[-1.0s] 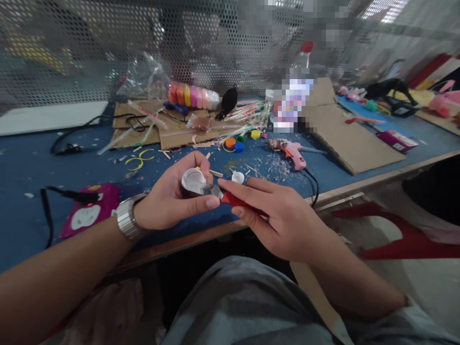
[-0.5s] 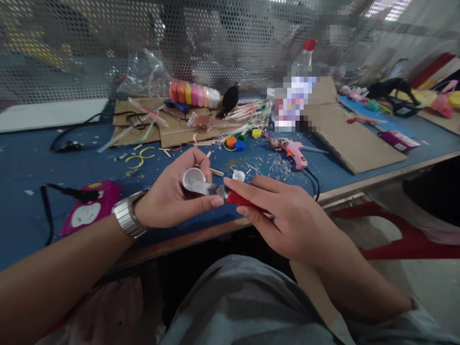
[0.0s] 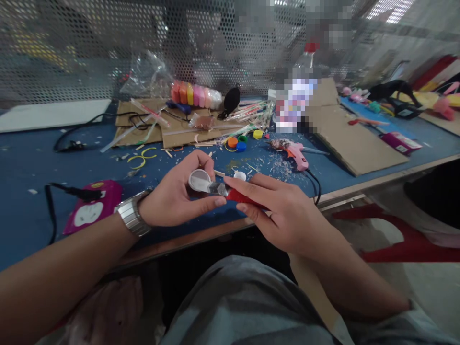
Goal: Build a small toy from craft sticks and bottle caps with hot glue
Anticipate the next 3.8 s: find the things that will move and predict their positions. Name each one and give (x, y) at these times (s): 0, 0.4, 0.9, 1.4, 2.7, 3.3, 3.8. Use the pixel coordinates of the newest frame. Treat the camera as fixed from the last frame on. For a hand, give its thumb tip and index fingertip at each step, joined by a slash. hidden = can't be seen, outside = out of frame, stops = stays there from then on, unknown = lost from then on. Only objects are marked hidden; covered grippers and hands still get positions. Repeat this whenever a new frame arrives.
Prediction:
white bottle cap: (200, 180) (201, 171) (203, 165) (201, 168) (194, 163) stops
red utility knife: (236, 196) (243, 186) (253, 192) (246, 188) (241, 195) stops
left hand: (228, 202)/(209, 179) (216, 182)/(212, 171) (211, 170)/(220, 166) (208, 165)/(219, 172) (224, 189)/(208, 161) (226, 195)/(206, 160) (226, 194)/(207, 161)
right hand: (244, 201)/(223, 180) (247, 192)/(232, 191) (257, 187)/(246, 196) (240, 198)/(232, 181) (238, 205)/(230, 182) (235, 205)/(228, 181) (233, 205)/(227, 182)

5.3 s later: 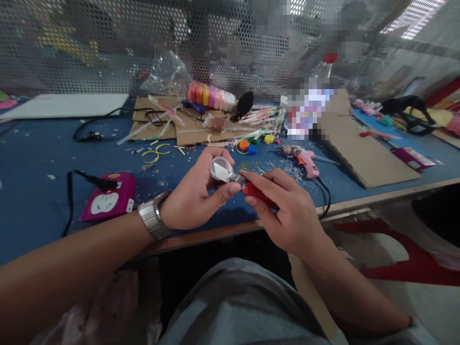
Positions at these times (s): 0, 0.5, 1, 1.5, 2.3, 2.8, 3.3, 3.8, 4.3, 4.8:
white bottle cap: (221, 170) (221, 169) (221, 172) (219, 165) (219, 173) (220, 165) (215, 166) (221, 170) (220, 173) (202, 152)
red utility knife: (252, 189) (253, 187) (253, 186) (251, 180) (249, 185) (249, 182) (246, 184) (250, 185) (252, 185) (265, 158)
left hand: (246, 195)/(233, 168) (249, 193)/(234, 172) (246, 190)/(233, 174) (239, 178)/(227, 158) (246, 182)/(226, 174) (243, 176)/(226, 159) (246, 182)/(225, 166) (247, 182)/(229, 174) (248, 186)/(229, 178) (208, 136)/(213, 157)
right hand: (248, 198)/(238, 174) (251, 195)/(241, 173) (250, 193)/(240, 174) (247, 189)/(239, 169) (247, 191)/(236, 173) (247, 190)/(238, 169) (242, 191)/(233, 171) (246, 191)/(236, 173) (247, 192)/(237, 177) (257, 164)/(252, 155)

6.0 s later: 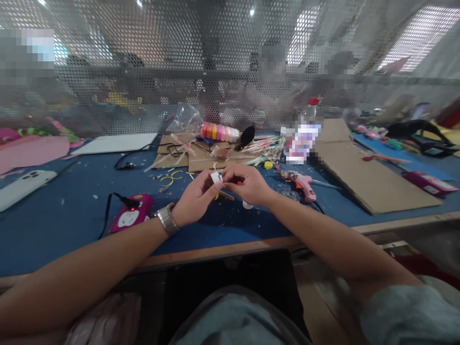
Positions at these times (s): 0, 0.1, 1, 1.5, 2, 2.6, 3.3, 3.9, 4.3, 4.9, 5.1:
white bottle cap: (216, 178) (217, 179) (217, 186) (216, 185) (215, 185) (217, 188) (219, 193) (216, 179) (220, 190) (218, 184) (220, 188)
left hand: (224, 182)/(219, 184) (224, 181)/(218, 184) (224, 178)/(218, 193) (224, 176)/(219, 194) (223, 180)/(218, 195) (224, 174)/(218, 193) (226, 177)/(217, 198) (223, 178)/(219, 189) (225, 178)/(218, 194) stops
right hand: (217, 186)/(225, 187) (217, 186)/(224, 188) (220, 186)/(222, 192) (221, 188)/(219, 194) (218, 189)/(221, 193) (218, 189)/(218, 191) (223, 192)/(219, 201) (218, 186)/(223, 189) (221, 185)/(221, 193) (217, 187)/(217, 187) (219, 185)/(221, 190)

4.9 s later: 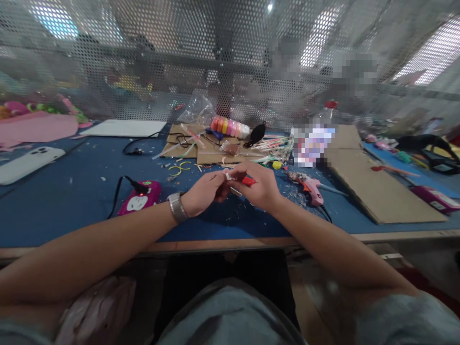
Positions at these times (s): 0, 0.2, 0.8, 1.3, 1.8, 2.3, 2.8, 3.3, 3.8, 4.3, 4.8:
white bottle cap: (229, 177) (231, 182) (227, 189) (231, 177) (228, 178) (230, 186) (227, 176) (229, 191) (226, 176) (226, 187) (227, 174)
thin white plastic strip: hidden hidden hidden hidden hidden hidden hidden hidden hidden (222, 186) (228, 162)
right hand: (228, 180)/(228, 180) (230, 178)/(231, 183) (229, 184)/(226, 186) (229, 179)/(233, 183) (226, 182)/(229, 181) (231, 182)/(231, 188) (229, 179)/(233, 182) (235, 184)/(231, 192) (229, 182)/(232, 184) (230, 183)/(229, 190) (231, 178)/(234, 182)

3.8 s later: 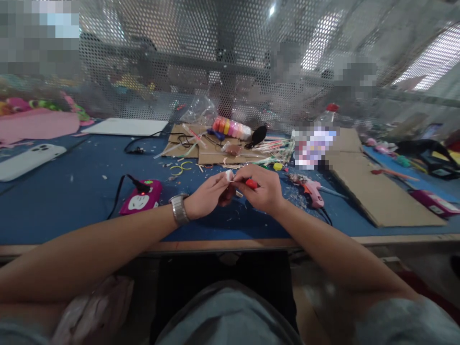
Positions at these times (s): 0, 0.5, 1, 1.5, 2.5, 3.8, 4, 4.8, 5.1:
white bottle cap: (229, 176) (229, 187) (230, 175) (233, 189) (226, 175) (239, 187) (236, 187) (224, 168) (225, 167)
red utility knife: (251, 183) (251, 182) (251, 181) (252, 179) (255, 176) (253, 176) (250, 178) (251, 170) (250, 167)
thin white plastic strip: hidden (227, 186) (233, 162) (233, 190) (245, 153) (236, 176) stops
left hand: (238, 171)/(231, 187) (244, 174)/(232, 192) (239, 173)/(232, 186) (243, 176)/(234, 193) (230, 173)/(233, 183) (239, 193)/(234, 197) (243, 184)/(237, 193) (233, 167)/(225, 168) (233, 165)/(227, 167)
right hand: (232, 182)/(235, 185) (234, 183)/(232, 190) (234, 178)/(236, 182) (238, 186)/(233, 193) (238, 171)/(242, 174) (242, 186)/(241, 186) (235, 184)/(237, 183) (248, 177)/(246, 170) (244, 172)/(247, 173)

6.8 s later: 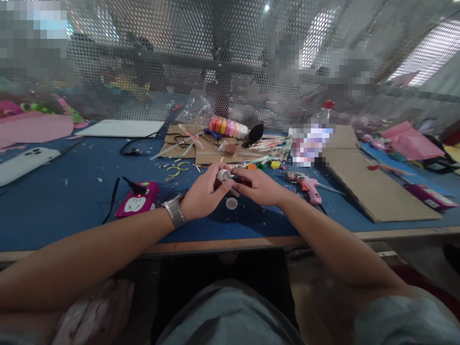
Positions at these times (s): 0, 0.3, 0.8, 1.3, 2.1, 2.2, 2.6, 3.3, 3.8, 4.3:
white bottle cap: (224, 175) (224, 180) (220, 181) (218, 181) (219, 184) (220, 184) stops
red utility knife: (243, 180) (241, 184) (243, 184) (243, 186) (243, 188) stops
left hand: (233, 181)/(230, 173) (234, 186)/(228, 179) (235, 183)/(226, 180) (238, 186)/(226, 182) (236, 188)/(227, 185) (236, 188)/(227, 186) (236, 189)/(229, 188) (236, 195)/(231, 185) (236, 192)/(226, 182) (238, 196)/(228, 186)
right hand: (230, 186)/(223, 178) (232, 190)/(225, 184) (228, 191)/(220, 185) (230, 194)/(219, 185) (229, 196)/(221, 190) (229, 196)/(222, 191) (228, 197)/(228, 196) (230, 199)/(228, 197) (232, 197)/(220, 190) (234, 201)/(223, 195)

